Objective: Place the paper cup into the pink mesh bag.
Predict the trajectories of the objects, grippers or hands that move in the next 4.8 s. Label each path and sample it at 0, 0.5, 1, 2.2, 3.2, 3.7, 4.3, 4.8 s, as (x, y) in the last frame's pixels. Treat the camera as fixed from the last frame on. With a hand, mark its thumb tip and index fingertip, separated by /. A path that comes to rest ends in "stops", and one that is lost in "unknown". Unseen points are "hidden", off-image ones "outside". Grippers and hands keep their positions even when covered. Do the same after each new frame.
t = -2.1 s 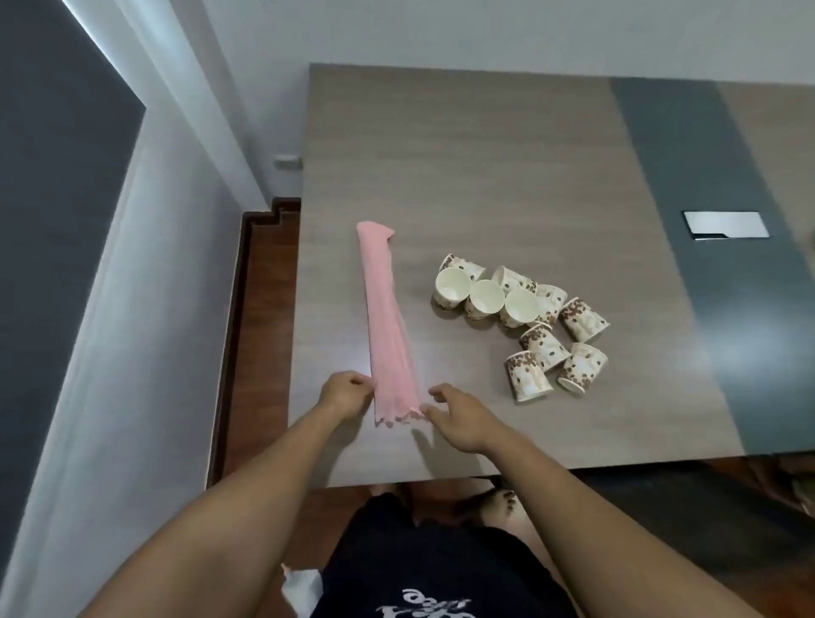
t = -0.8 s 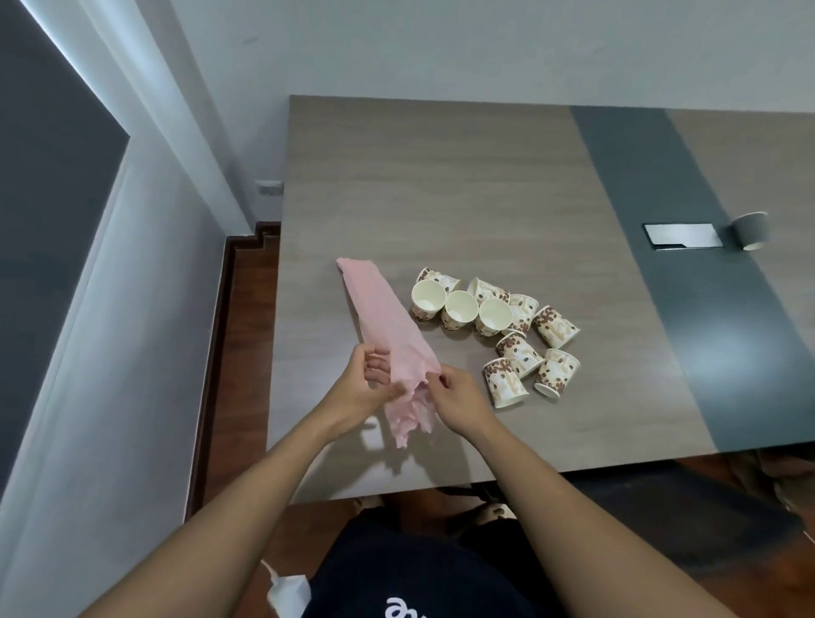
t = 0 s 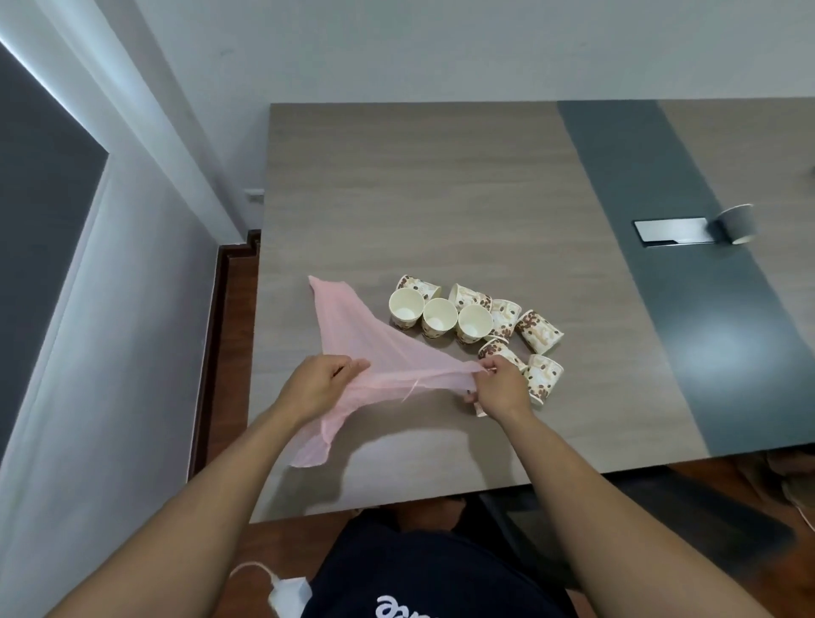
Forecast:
pink mesh bag: (363, 357) (385, 354) (395, 373) (385, 376) (375, 376) (410, 376) (414, 370) (412, 370)
patterned paper cup: (484, 400) (487, 394) (491, 387) (433, 395) hidden hidden hidden hidden
patterned paper cup: (542, 378) (542, 378) (542, 378) (542, 378) (542, 378) (540, 379) (553, 359) (452, 367)
left hand: (364, 358)/(348, 390) (424, 376)/(419, 376) (371, 358)/(376, 372) (391, 341)/(382, 375) (413, 336)/(413, 357) (455, 362)/(447, 352) (434, 330)/(416, 357) (453, 317)/(437, 356)
right hand: (483, 376)/(476, 371) (466, 372)/(461, 375) (506, 366)/(505, 390) (453, 384)/(447, 379) (496, 345)/(488, 352) (535, 369)/(565, 382) (545, 360)/(554, 366) (442, 394)/(441, 372)

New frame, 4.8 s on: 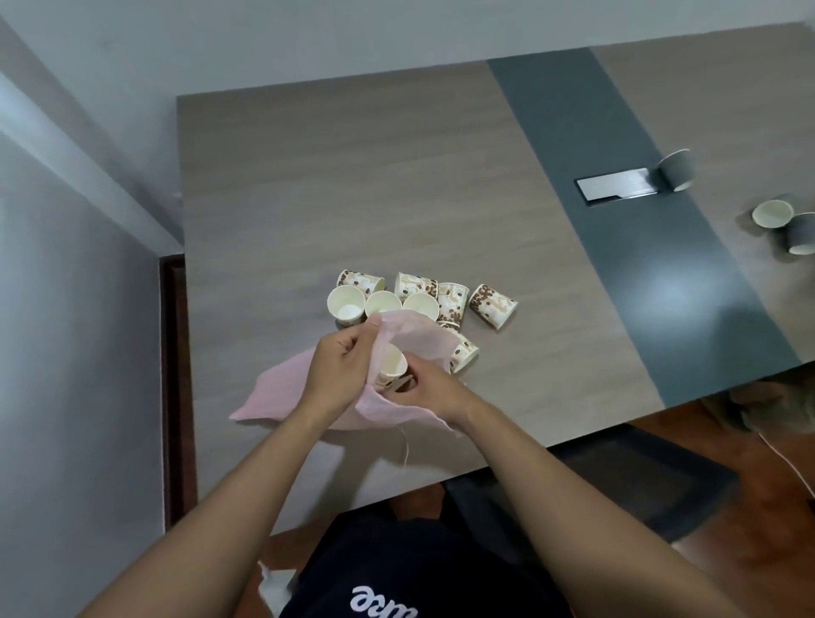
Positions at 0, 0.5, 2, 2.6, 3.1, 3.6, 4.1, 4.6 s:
pink mesh bag: (344, 380) (304, 390) (346, 391) (357, 397) (367, 390) (394, 374) (398, 374) (374, 378)
patterned paper cup: (460, 350) (460, 350) (429, 352) hidden hidden hidden hidden hidden
patterned paper cup: (493, 306) (493, 306) (493, 306) (493, 306) (493, 306) (485, 305) (479, 332) (453, 341)
left hand: (378, 319)/(363, 365) (337, 320)/(335, 359) (364, 334)/(367, 351) (389, 332)/(405, 328) (381, 331)/(393, 346) (407, 317)/(414, 341) (397, 324)/(408, 341) (367, 310)/(370, 347)
right hand: (379, 399)/(378, 376) (367, 385)/(361, 362) (429, 365)/(439, 343) (370, 431)/(353, 429) (413, 367)/(413, 372) (482, 317)/(490, 300) (475, 350)/(502, 341) (481, 337)/(456, 338)

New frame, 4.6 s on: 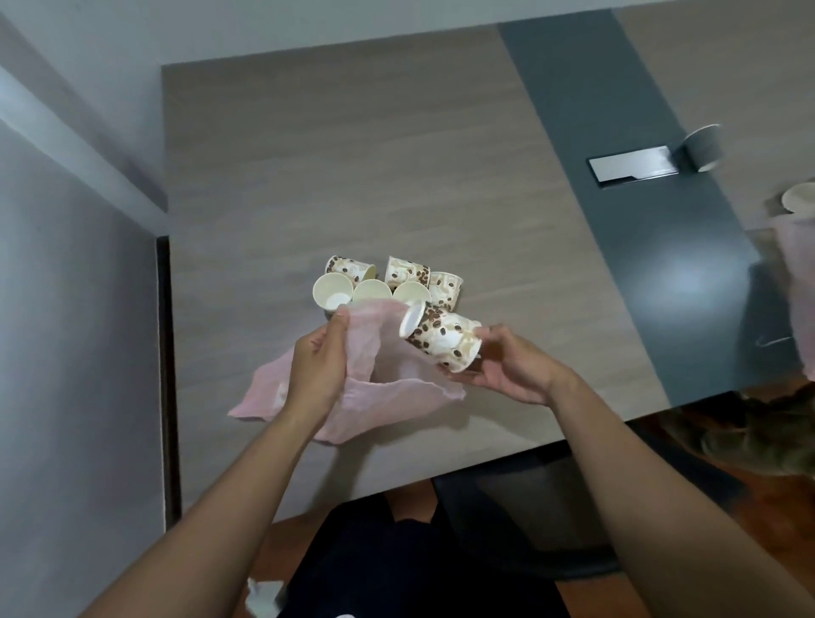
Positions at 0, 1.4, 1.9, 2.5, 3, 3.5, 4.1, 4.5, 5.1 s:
pink mesh bag: (350, 378) (319, 387) (322, 374) (322, 370) (312, 382) (314, 410) (314, 396) (320, 386) (328, 393)
patterned paper cup: (442, 336) (353, 369) (358, 355) (355, 353) (348, 350) hidden hidden hidden hidden
patterned paper cup: (443, 291) (443, 291) (443, 292) (456, 300) (359, 368) (352, 370) (341, 372) (345, 363) (354, 351)
left hand: (343, 306)/(348, 345) (328, 319)/(331, 368) (333, 303)/(341, 344) (322, 305)/(347, 330) (316, 304)/(332, 330) (295, 326)/(323, 335) (279, 317)/(306, 347) (301, 322)/(326, 323) (306, 327)/(310, 357)
right hand: (468, 335)/(443, 334) (449, 322)/(447, 335) (433, 298)/(459, 303) (446, 309)/(450, 321) (384, 398)/(378, 376) (332, 389)/(324, 406) (415, 306)/(418, 294) (399, 322)/(411, 281) (413, 283)/(432, 271)

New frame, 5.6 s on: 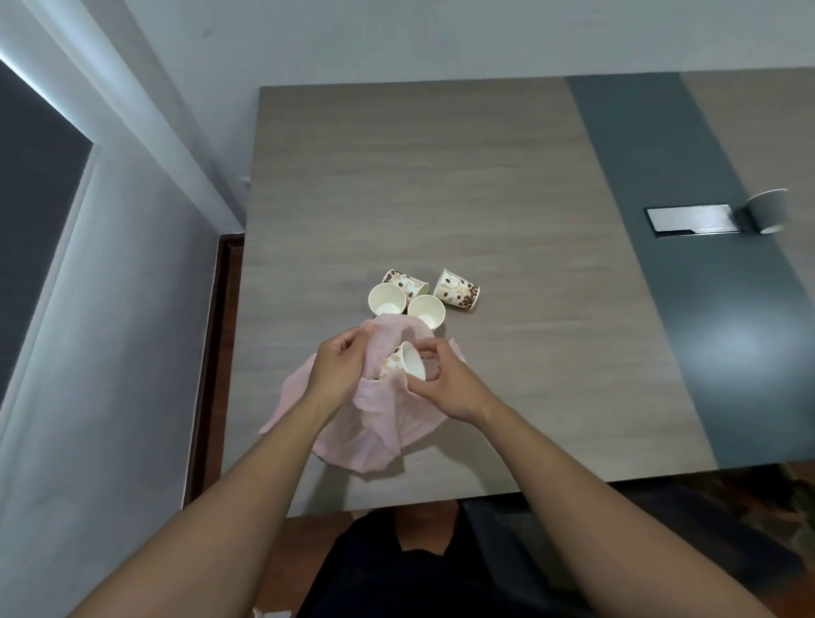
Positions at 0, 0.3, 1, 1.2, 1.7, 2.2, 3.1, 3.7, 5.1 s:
pink mesh bag: (365, 401) (354, 410) (367, 401) (363, 396) (358, 392) (345, 392) (347, 379) (355, 365) (341, 394)
patterned paper cup: (405, 363) (392, 392) (387, 385) (387, 380) (386, 374) hidden hidden hidden hidden
patterned paper cup: (425, 312) (425, 312) (425, 312) (425, 312) (427, 313) (395, 337) (367, 347) (372, 330) hidden
patterned paper cup: (457, 291) (457, 291) (457, 291) (457, 291) (457, 291) (457, 291) (457, 291) (448, 289) (370, 356)
left hand: (367, 328)/(357, 359) (364, 326)/(365, 362) (352, 315)/(373, 319) (350, 310)/(370, 315) (340, 311)/(359, 316) (337, 298)/(354, 328) (342, 285)/(364, 305) (344, 279)/(365, 280) (342, 299)/(368, 315)
right hand: (398, 382)/(416, 352) (391, 407)/(382, 381) (423, 327)/(418, 336) (431, 316)/(439, 299) (416, 331)/(435, 300) (401, 356)/(408, 321) (411, 315)/(414, 327) (435, 306)/(436, 274) (349, 398)/(355, 371)

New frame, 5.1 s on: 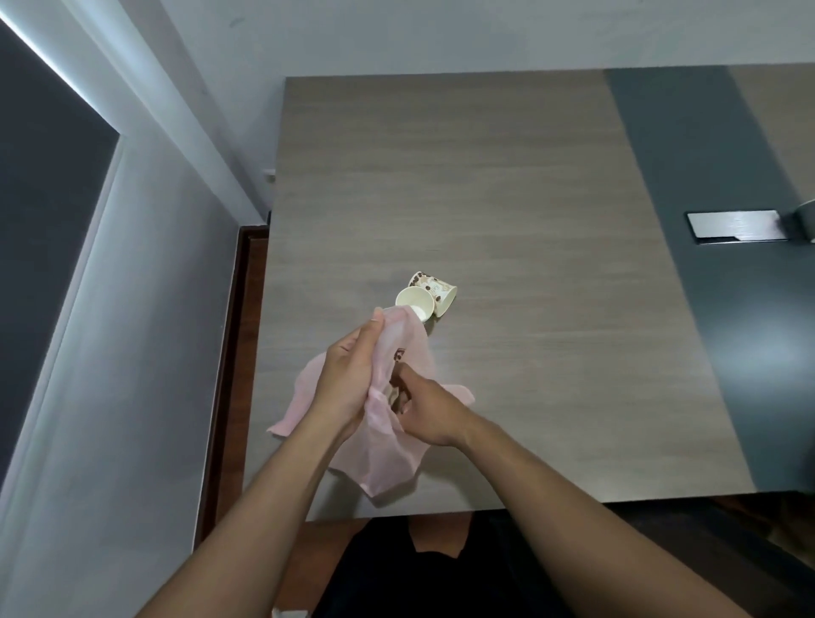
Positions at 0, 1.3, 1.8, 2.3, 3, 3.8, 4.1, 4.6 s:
pink mesh bag: (374, 412) (378, 401) (378, 402) (377, 413) (365, 423) (366, 368) (361, 361) (363, 360)
patterned paper cup: (414, 305) (409, 305) (419, 294) (413, 331) (379, 375) hidden hidden hidden
left hand: (378, 312)/(404, 328) (336, 314)/(360, 323) (334, 314)/(356, 324) (334, 317)/(356, 323) (349, 314)/(376, 327) (323, 280)/(353, 293) (320, 282)/(347, 295) (311, 292)/(338, 302)
right hand: (379, 412)/(385, 382) (408, 326)/(403, 282) (412, 312)/(427, 275) (432, 334)/(444, 304) (353, 417)/(353, 408) (435, 290)/(437, 301) (431, 298)/(447, 280) (425, 303)/(445, 296)

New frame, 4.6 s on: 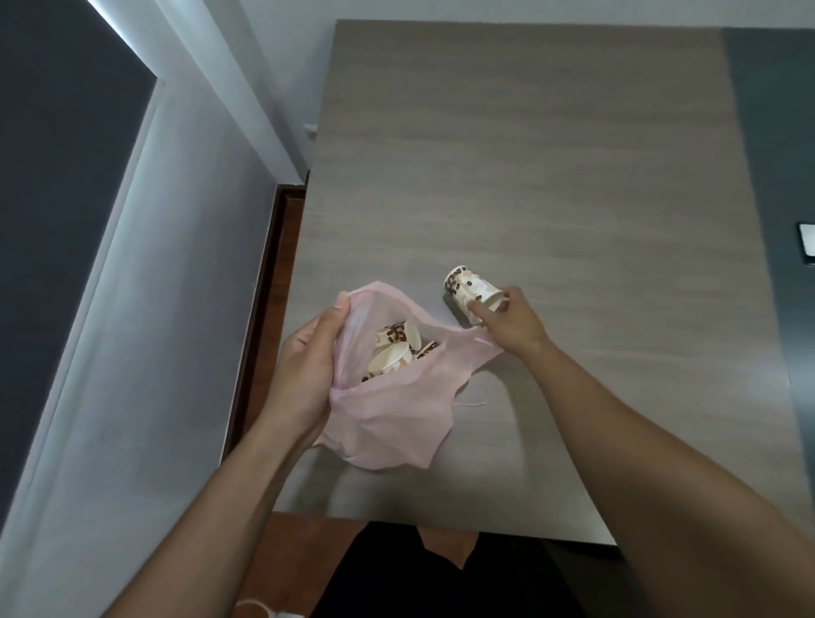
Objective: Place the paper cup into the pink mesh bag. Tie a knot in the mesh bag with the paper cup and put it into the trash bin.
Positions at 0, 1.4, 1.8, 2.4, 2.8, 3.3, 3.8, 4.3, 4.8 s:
pink mesh bag: (397, 385) (354, 468) (327, 475) (426, 389) (440, 380) (462, 372) (459, 404) (443, 438) (435, 475)
left hand: (344, 299)/(375, 312) (321, 364)/(347, 352) (336, 324)/(370, 326) (260, 310)/(304, 278) (278, 306)/(290, 288) (280, 302)/(285, 267) (275, 302)/(301, 284) (340, 315)/(354, 347) (480, 440)/(474, 401)
right hand: (469, 306)/(492, 299) (490, 368)/(505, 340) (382, 394)/(431, 330) (624, 389)/(614, 360) (667, 344)/(640, 372) (694, 323)/(650, 325) (659, 363)/(674, 367) (603, 367)/(610, 374) (521, 352)/(526, 365)

